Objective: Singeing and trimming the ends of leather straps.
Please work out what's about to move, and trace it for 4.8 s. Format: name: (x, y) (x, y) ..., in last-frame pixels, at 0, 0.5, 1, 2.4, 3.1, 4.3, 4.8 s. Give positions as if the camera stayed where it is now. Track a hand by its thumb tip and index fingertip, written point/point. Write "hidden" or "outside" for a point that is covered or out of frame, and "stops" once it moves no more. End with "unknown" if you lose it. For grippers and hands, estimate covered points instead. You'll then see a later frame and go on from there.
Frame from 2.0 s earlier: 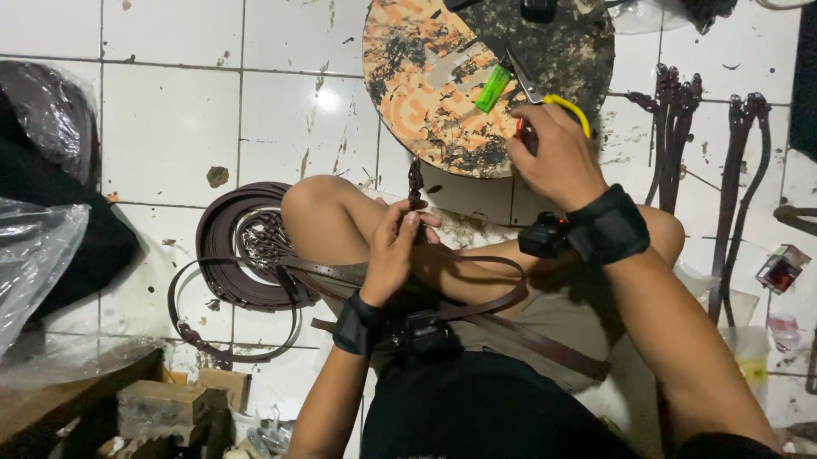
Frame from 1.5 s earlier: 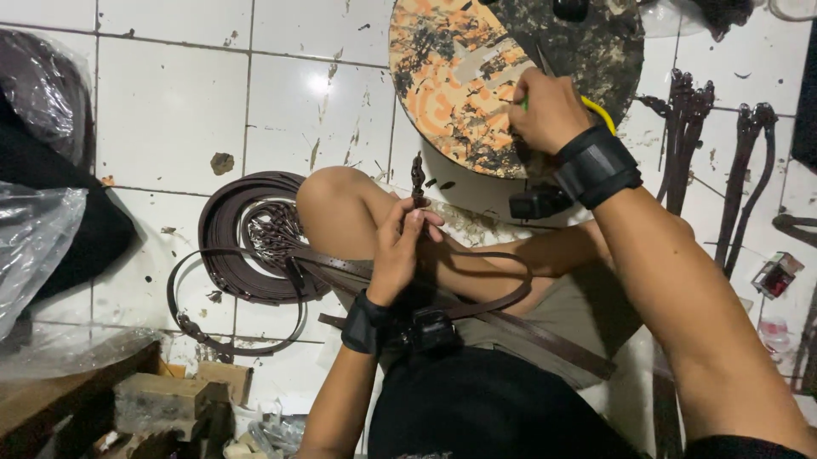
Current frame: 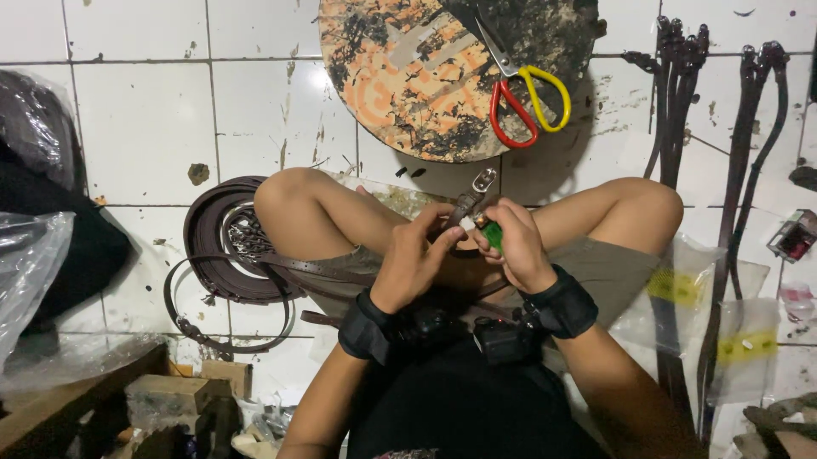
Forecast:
green lighter: (492, 233) (491, 236) (491, 237) (501, 219) (496, 233) (514, 217) (454, 108)
brown leather strap with buckle: (460, 214) (461, 215) (460, 217) (460, 217) (456, 221) (450, 224) (411, 220)
left hand: (458, 230)/(452, 212) (460, 233)/(453, 212) (460, 234)/(453, 213) (451, 230)/(459, 223) (456, 232)/(458, 224) (448, 241)/(437, 233) (408, 233)/(405, 236)
right hand: (492, 208)/(489, 221) (493, 209)/(484, 220) (493, 209)/(484, 218) (477, 216)/(482, 220) (496, 211)/(482, 215) (483, 215)/(484, 215) (488, 127)/(495, 98)

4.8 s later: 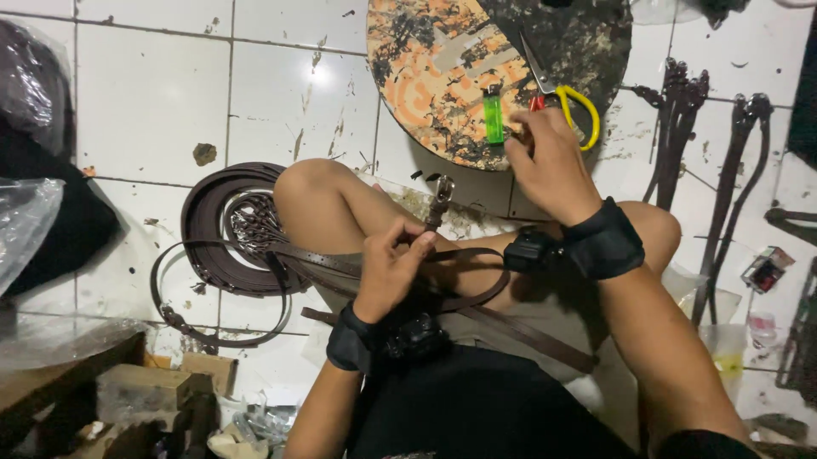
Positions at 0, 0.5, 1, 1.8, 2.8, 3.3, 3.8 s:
scissors with red and yellow handles: (548, 93) (551, 110) (525, 245) (521, 245) stops
brown leather strap with buckle: (431, 223) (409, 217) (444, 223) (459, 230) stops
left hand: (429, 236)/(423, 239) (410, 225)/(411, 222) (437, 219)/(446, 213) (453, 234)/(457, 220) stops
right hand: (514, 139)/(522, 113) (541, 148)/(564, 101) (522, 259)/(530, 231) (516, 257)/(528, 231) (515, 257)/(527, 233) (511, 261)/(523, 237) (509, 257)/(519, 236)

